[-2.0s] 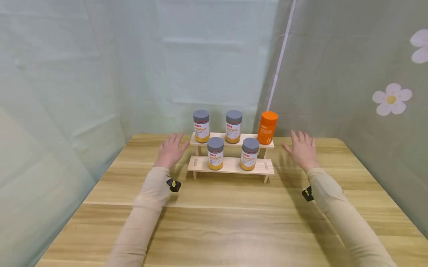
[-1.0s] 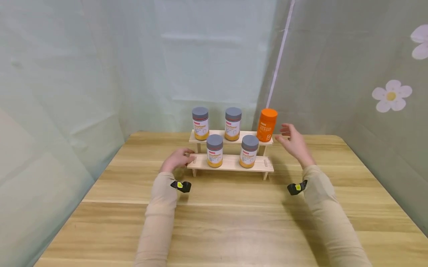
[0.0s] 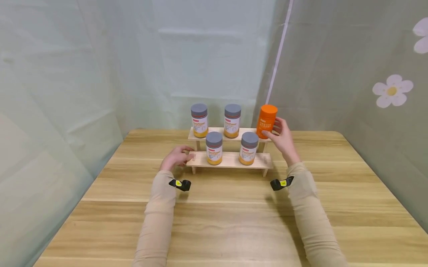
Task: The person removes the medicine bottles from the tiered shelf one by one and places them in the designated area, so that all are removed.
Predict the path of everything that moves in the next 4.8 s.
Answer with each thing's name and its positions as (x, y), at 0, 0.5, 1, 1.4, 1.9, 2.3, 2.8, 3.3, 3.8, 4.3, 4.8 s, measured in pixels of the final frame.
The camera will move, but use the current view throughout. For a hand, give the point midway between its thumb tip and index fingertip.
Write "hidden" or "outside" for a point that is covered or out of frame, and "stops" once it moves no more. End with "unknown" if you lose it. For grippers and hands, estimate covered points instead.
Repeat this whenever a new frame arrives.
orange medicine bottle: (266, 122) (267, 122) (266, 122) (273, 120) (284, 120) (290, 122) (290, 128) (286, 135) (282, 141) (279, 145) (282, 145)
right hand: (263, 124) (260, 123) (261, 123) (266, 121) (278, 121) (284, 123) (285, 129) (281, 136) (277, 142) stops

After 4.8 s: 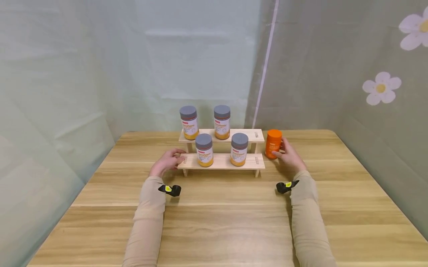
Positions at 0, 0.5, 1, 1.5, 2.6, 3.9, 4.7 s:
right hand: (267, 145) (268, 146) (272, 139) (273, 129) (266, 124) (243, 118) (226, 117)

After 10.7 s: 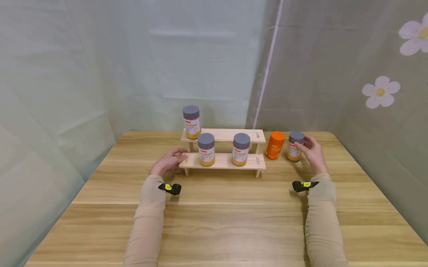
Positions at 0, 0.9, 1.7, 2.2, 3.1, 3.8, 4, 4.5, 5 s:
right hand: (293, 138) (293, 139) (292, 139) (294, 136) (286, 127) (274, 123) (270, 122) (262, 119) (251, 115)

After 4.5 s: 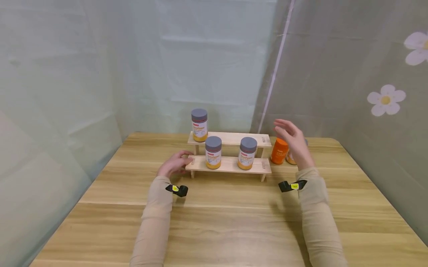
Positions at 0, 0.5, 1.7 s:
right hand: (269, 123) (258, 119) (237, 107)

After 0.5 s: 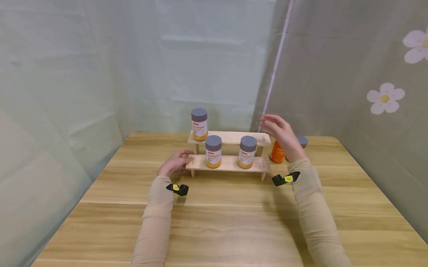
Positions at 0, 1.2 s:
right hand: (257, 118) (237, 106)

